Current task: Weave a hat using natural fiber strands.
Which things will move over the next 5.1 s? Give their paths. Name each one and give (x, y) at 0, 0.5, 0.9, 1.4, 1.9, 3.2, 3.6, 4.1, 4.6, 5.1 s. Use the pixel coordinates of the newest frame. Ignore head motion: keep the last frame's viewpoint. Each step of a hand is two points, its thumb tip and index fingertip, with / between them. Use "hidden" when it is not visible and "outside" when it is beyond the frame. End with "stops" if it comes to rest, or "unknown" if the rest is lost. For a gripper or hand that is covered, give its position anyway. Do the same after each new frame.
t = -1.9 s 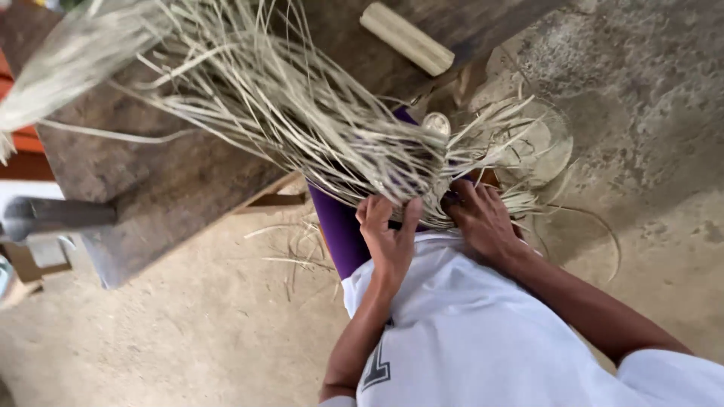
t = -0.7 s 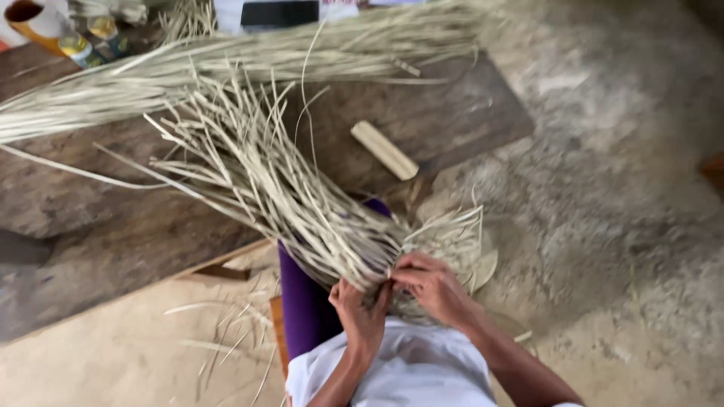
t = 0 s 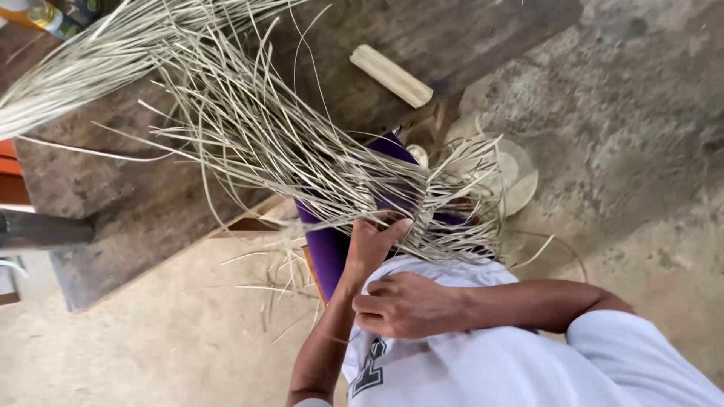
partly woven hat with long loose fiber strands: (368, 187) (385, 187) (384, 187) (380, 188) (390, 181) (393, 189) (378, 199) stops
left hand: (408, 218)/(408, 224) (423, 229)/(414, 227) (424, 226)/(415, 226) (421, 224)/(414, 226) (419, 234)/(411, 228) (394, 255)/(397, 252) (394, 269)/(395, 279) (400, 268)/(401, 266) stops
right hand: (361, 307)/(374, 312) (362, 307)/(372, 311) (365, 310)/(369, 313) (347, 324)/(351, 328) (443, 232)/(437, 233) (423, 267)/(418, 266) (427, 237)/(396, 222) (432, 245)/(397, 233) (413, 244)/(409, 241) (412, 236)/(407, 240)

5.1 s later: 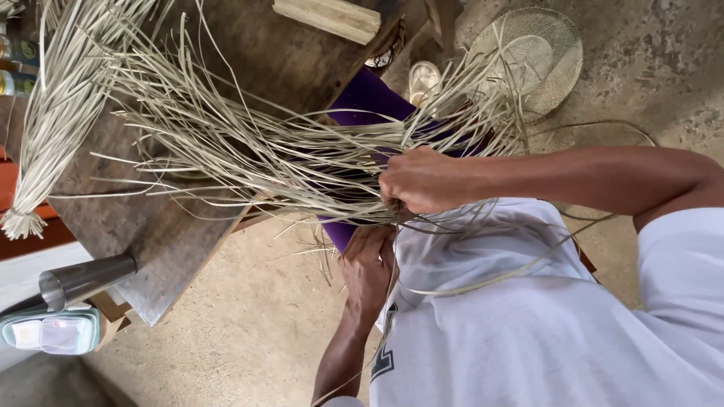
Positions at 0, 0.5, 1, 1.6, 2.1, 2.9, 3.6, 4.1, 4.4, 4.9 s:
partly woven hat with long loose fiber strands: (351, 165) (348, 164) (349, 163) (349, 161) (350, 154) (351, 154) (350, 156) (340, 163) (343, 162) (323, 165)
left hand: (393, 231)/(395, 232) (389, 231)/(393, 232) (395, 225)/(397, 226) (391, 226)/(393, 225) (388, 217)/(387, 210) (382, 217)/(384, 217) (272, 263)/(253, 249) (379, 233)/(383, 224) (383, 212)/(388, 205) (393, 206)/(395, 210)
right hand: (394, 195)/(390, 200) (394, 190)/(391, 200) (395, 212)/(398, 206) (394, 215)/(396, 204) (414, 221)/(424, 211) (409, 208)/(409, 206) (407, 201)/(417, 207) (407, 206)/(409, 211) (414, 214)/(410, 215) (373, 219)/(371, 216)

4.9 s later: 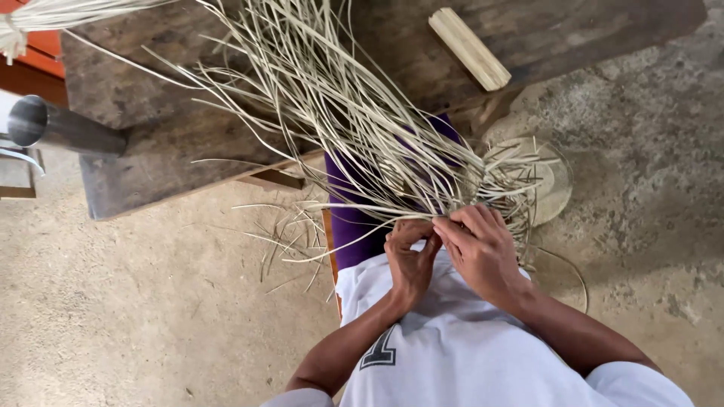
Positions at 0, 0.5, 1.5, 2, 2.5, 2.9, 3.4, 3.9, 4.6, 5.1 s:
partly woven hat with long loose fiber strands: (409, 161) (412, 163) (419, 165) (433, 169) stops
left hand: (442, 227)/(442, 231) (442, 231)/(441, 231) (426, 223)/(429, 226) (436, 235)/(436, 233) (440, 220)/(435, 222) (440, 220)/(439, 227) (442, 229)/(441, 232) (449, 230)/(448, 229) (450, 229)/(449, 231) (452, 225)/(451, 235)
right hand: (436, 227)/(434, 224) (435, 211)/(442, 212) (573, 296)/(564, 291) (447, 246)/(461, 246) (451, 230)/(456, 238) (464, 236)/(471, 235) (483, 222)/(491, 214) (465, 230)/(458, 230) (622, 180)/(605, 167) (459, 235)/(460, 235)

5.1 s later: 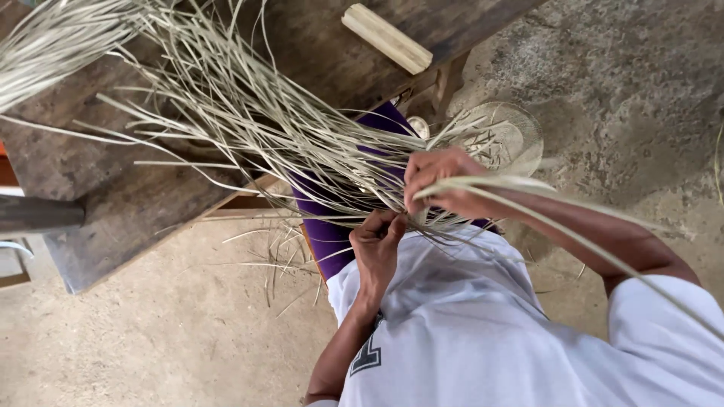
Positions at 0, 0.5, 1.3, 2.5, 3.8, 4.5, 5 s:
partly woven hat with long loose fiber strands: (371, 164) (368, 165) (374, 173) (374, 173) (358, 170) (367, 167) (358, 168)
right hand: (410, 221)/(411, 220) (407, 221)/(397, 209) (415, 241)/(415, 241) (406, 224)/(409, 223) (399, 210)/(397, 198) (420, 224)/(423, 225) (396, 212)/(395, 216)

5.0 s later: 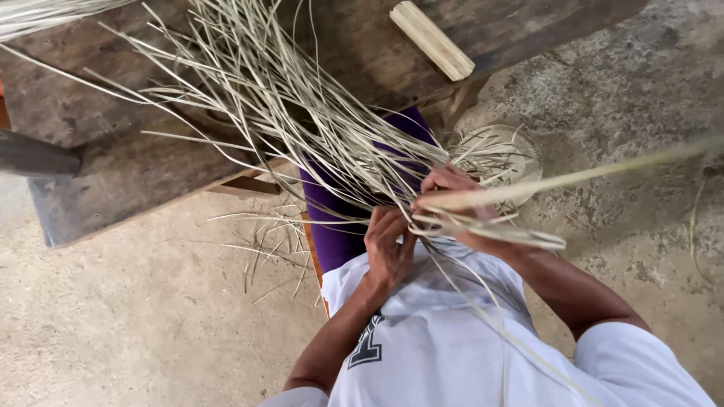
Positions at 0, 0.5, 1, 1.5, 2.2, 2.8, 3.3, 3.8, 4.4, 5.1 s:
partly woven hat with long loose fiber strands: (385, 161) (390, 161) (397, 161) (404, 167) (408, 170) (396, 162) (387, 165) (385, 161) (371, 164) (394, 139)
left hand: (417, 219)/(418, 226) (422, 219)/(424, 221) (418, 217)/(424, 227) (423, 221)/(423, 230) (425, 222)/(421, 223) (422, 220)/(418, 223) (424, 222)/(419, 220) (421, 228)/(413, 214) (401, 224)/(391, 210) unknown
right hand: (417, 210)/(414, 214) (419, 206)/(417, 206) (440, 232)/(440, 235) (438, 200)/(436, 206) (446, 241)/(441, 242) (429, 156)/(431, 168) (414, 208)/(415, 210) (418, 208)/(419, 212) (377, 191)/(383, 191) (443, 203)/(438, 201)

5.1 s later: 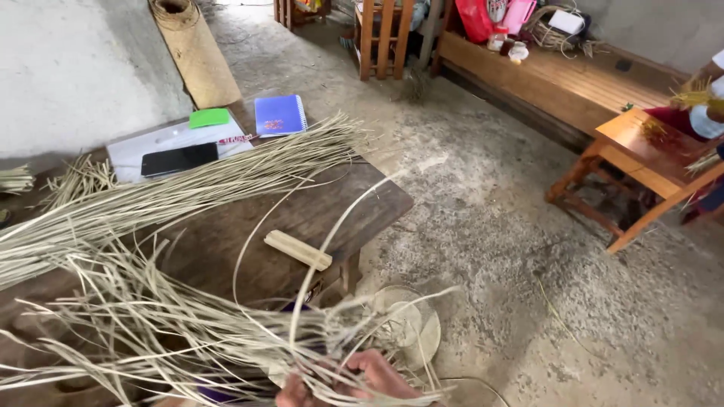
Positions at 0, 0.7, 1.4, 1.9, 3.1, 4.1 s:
partly woven hat with long loose fiber strands: (277, 343) (264, 354) (278, 356) (257, 353) (272, 347) (260, 352)
right hand: (334, 384)/(330, 384) outside/(316, 373) (357, 395)/(368, 401) outside/(474, 400) (318, 397)/(338, 397) (317, 364)/(311, 363)

